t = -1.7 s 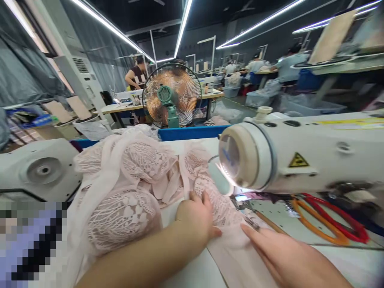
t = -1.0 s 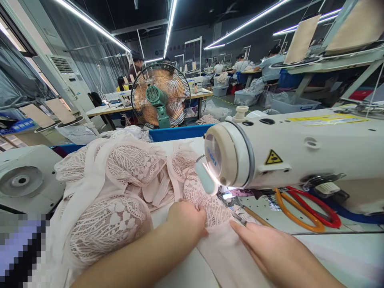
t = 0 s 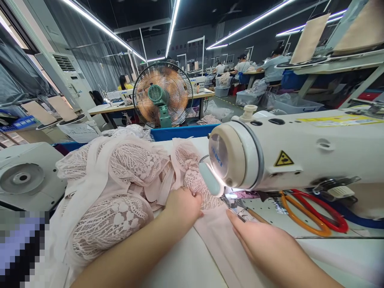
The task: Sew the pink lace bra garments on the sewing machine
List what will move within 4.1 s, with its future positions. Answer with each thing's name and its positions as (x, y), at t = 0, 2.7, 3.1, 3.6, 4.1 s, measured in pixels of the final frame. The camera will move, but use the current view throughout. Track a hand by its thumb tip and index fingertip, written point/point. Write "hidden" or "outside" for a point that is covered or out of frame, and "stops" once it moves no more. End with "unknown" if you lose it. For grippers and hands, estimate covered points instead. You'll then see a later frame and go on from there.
pink lace bra: (203, 196) (194, 170) (194, 169) (192, 169) (194, 174)
left hand: (201, 214)/(193, 204) (223, 232)/(227, 226) (220, 222)/(223, 216) (222, 223)/(217, 198) (182, 194)/(176, 185)

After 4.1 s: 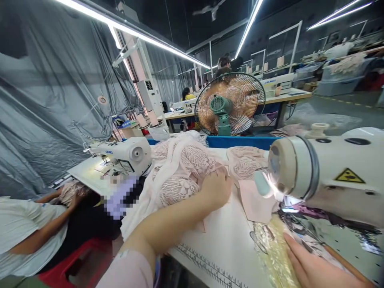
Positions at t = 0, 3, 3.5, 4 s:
pink lace bra: (183, 174) hidden (256, 274) (212, 265)

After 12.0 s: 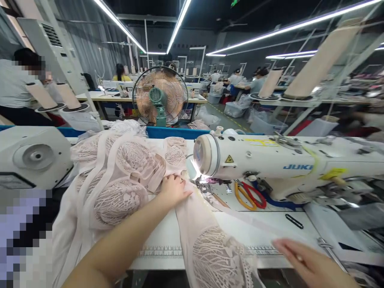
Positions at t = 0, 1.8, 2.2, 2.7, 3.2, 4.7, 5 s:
pink lace bra: (210, 248) (208, 236) (202, 236) (201, 232) stops
small metal thread snips: hidden (257, 202) (193, 188) (188, 186) stops
left hand: (192, 191)/(185, 183) (184, 192)/(188, 188) (186, 198)/(188, 188) (187, 201)/(187, 193) stops

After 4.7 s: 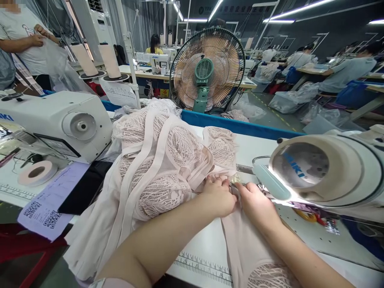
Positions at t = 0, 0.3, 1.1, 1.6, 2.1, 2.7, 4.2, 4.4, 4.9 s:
pink lace bra: (252, 252) (253, 254) (254, 257) (254, 254) (256, 259) (254, 259) (261, 267) (256, 261) (249, 255)
small metal thread snips: (235, 189) (235, 189) (248, 189) (245, 189) (246, 190) (247, 191) (340, 237) (346, 243) (346, 243)
pink elastic band: (344, 271) (344, 271) (344, 271) (344, 271) (344, 271) (344, 271) (344, 271) (326, 257) (313, 248)
left hand: (237, 209)/(235, 198) (236, 209)/(236, 199) (238, 211)/(236, 197) (244, 218)/(238, 197) (252, 230)/(244, 199) (252, 231)/(244, 201) (236, 200)/(232, 192) (236, 199)/(235, 185) (246, 199)/(240, 183)
right hand: (242, 193)/(234, 187) (242, 195)/(234, 187) (258, 201)/(247, 193) (258, 201)/(247, 191) (256, 200)/(246, 193) (262, 206)/(253, 212) (348, 238)/(337, 235) (317, 239)/(303, 233) (300, 242)/(292, 249)

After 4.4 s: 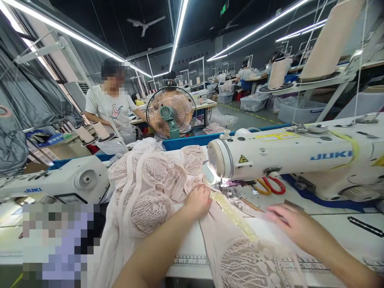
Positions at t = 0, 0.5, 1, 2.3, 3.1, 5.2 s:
pink lace bra: (240, 248) (232, 244) (235, 246) (238, 249) (237, 251) (231, 258)
pink elastic band: (273, 220) (254, 216) (258, 220) (269, 226) (267, 223) (250, 233)
left hand: (211, 199)/(209, 189) (217, 197)/(213, 186) (222, 197)/(215, 191) (223, 199)/(219, 189) (222, 198)/(219, 189) (223, 188)/(218, 193)
right hand: (271, 210)/(267, 210) (256, 216)/(260, 225) (260, 221)/(266, 232) (276, 230)/(280, 240) (273, 233)/(277, 236) (224, 178)/(210, 161)

